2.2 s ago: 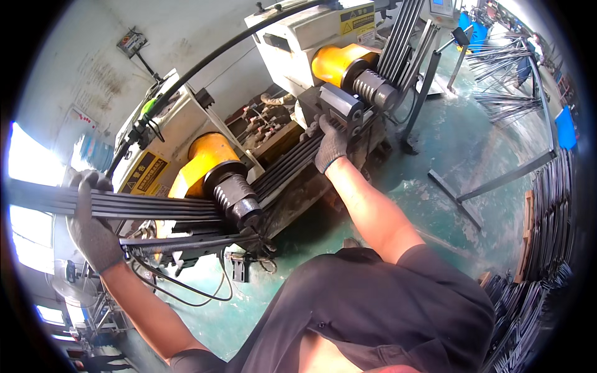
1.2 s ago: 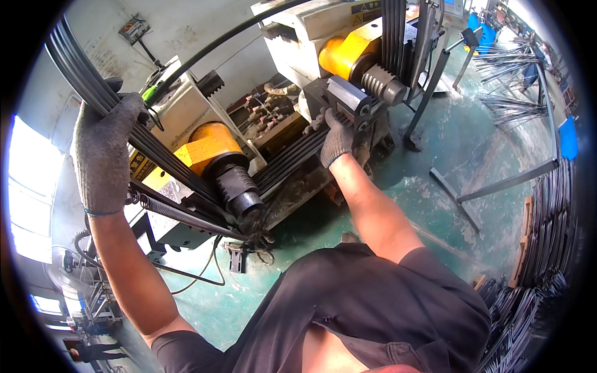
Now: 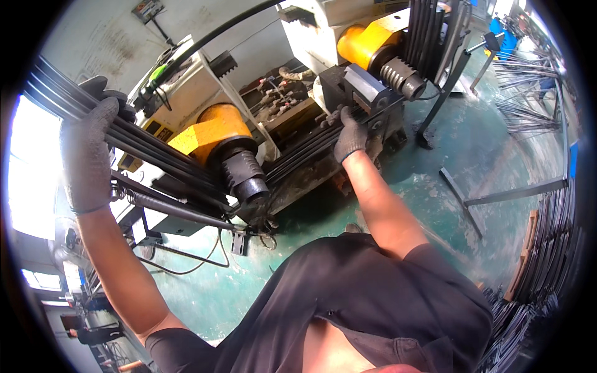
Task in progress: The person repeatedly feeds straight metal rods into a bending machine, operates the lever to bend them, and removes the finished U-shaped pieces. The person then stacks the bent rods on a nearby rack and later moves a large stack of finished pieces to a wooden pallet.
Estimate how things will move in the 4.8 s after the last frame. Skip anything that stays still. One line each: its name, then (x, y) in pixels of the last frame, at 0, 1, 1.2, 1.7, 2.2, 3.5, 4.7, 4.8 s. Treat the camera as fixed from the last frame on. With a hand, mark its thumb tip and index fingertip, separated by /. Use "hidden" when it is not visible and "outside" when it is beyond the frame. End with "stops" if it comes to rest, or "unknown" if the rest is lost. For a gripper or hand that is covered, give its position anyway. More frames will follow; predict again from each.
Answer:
bundle of dark metal rods: (306, 151) (312, 147) (305, 158) (319, 215) (300, 333) outside hidden hidden
left hand: (112, 101)/(109, 83) (100, 82)/(92, 82) (96, 91)/(87, 91) (98, 178)/(92, 178) outside outside outside outside
right hand: (345, 105)/(339, 107) (346, 108)/(339, 114) (342, 109)/(335, 115) (372, 126)/(363, 133) (313, 167)/(310, 174) unknown

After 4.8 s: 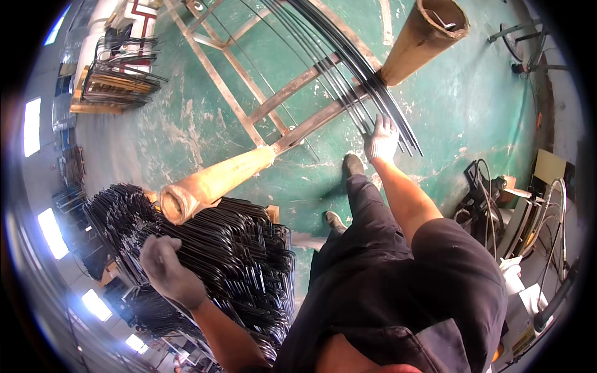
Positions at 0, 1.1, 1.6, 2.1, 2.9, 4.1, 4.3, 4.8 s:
bundle of dark metal rods: (303, 45) (326, 72) (375, 246) (423, 342) (467, 351) (482, 327) stops
left hand: (164, 244)/(155, 236) (299, 195)/(300, 191) (375, 201)/(373, 207) (462, 332)/(464, 327) (523, 304)/(519, 305) (532, 272)/(530, 275) (535, 267)/(533, 269) (519, 295)/(516, 296)
right hand: (367, 135)/(379, 115) (386, 211)/(396, 212) (395, 322)/(398, 323) (408, 362)/(409, 361) (440, 372)/(443, 367) (456, 355)/(456, 351) (451, 361)/(451, 357) (457, 352)/(459, 345)

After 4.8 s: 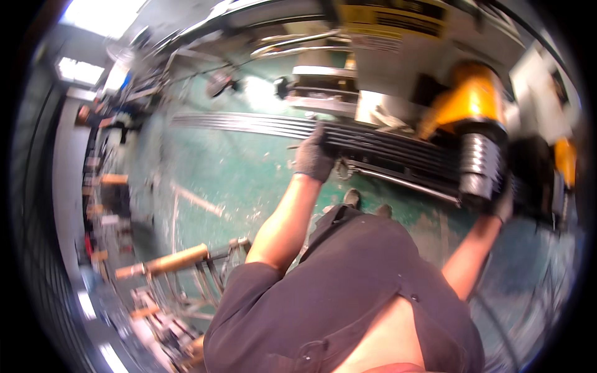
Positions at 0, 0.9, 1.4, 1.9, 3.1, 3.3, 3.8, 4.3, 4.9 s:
bundle of dark metal rods: (420, 159) (399, 156) (500, 179) (500, 179) (500, 179) (507, 179) (530, 203) (542, 217) (528, 203)
left hand: (314, 124)/(330, 120) (171, 121)/(179, 117) (172, 130)/(184, 123) (299, 158)/(301, 151) (324, 145)/(331, 141) (296, 133)/(306, 128) (255, 103)/(273, 89) outside unknown
right hand: (509, 172)/(499, 165) (421, 259)/(429, 261) (435, 246)/(427, 250) (463, 243)/(457, 245) (513, 212)/(505, 207) (536, 189)/(530, 179) (537, 177)/(532, 173) stops

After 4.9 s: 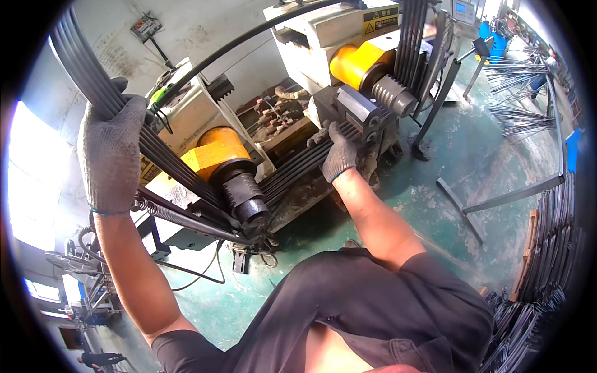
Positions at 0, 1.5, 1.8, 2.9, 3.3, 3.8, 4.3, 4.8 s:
bundle of dark metal rods: (297, 170) (294, 168) (296, 171) (302, 178) (326, 174) (355, 294) hidden hidden
left hand: (140, 100)/(126, 92) (92, 81)/(95, 70) (94, 111)/(90, 101) (120, 133)/(113, 122) (79, 181)/(87, 164) outside unknown
right hand: (334, 121)/(327, 126) (333, 122)/(325, 124) (331, 128)/(325, 131) (333, 131)/(327, 137) (344, 135)/(337, 141) (422, 156)/(422, 146) (318, 291)/(313, 294) outside

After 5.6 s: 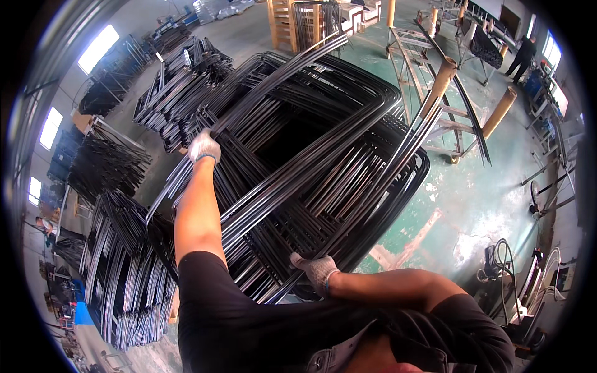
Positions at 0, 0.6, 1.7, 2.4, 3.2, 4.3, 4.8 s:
bundle of dark metal rods: (171, 266) (199, 260) hidden hidden hidden hidden hidden
bundle of dark metal rods: hidden hidden (474, 101) (464, 108) (462, 103) (524, 182) (550, 256)
left hand: (209, 141)/(208, 133) (254, 136)/(248, 131) (462, 139)/(461, 140) (463, 133)/(462, 134) (460, 132)/(460, 134) (531, 124)/(532, 127) (569, 203)/(570, 208)
right hand: (291, 255)/(291, 265) (297, 251)/(293, 257) (479, 158)/(487, 157) (471, 149)/(478, 147) (469, 146)/(471, 150) (470, 337)/(472, 339) (502, 341)/(502, 339)

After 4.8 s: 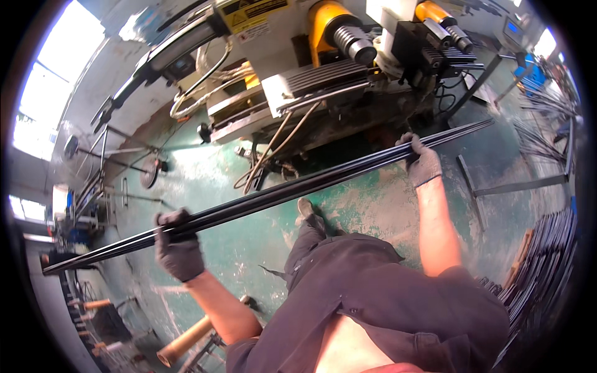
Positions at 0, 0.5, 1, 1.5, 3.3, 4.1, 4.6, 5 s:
bundle of dark metal rods: (280, 193) (323, 97) (335, 81) (340, 81) (318, 99) (313, 109) (372, 110) (372, 110)
left hand: (160, 229)/(159, 215) (202, 134)/(210, 129) (201, 131)/(207, 125) (228, 116)/(236, 111) (133, 191)/(137, 183) (126, 194)/(132, 187) (174, 189)/(183, 187) (274, 154)/(281, 152)
right hand: (415, 135)/(410, 135) (404, 65)/(396, 70) (421, 53)/(418, 56) (418, 51)/(417, 57) (424, 105)/(417, 111) (414, 162)/(407, 159) (402, 156)/(400, 161) (420, 154)/(421, 154)

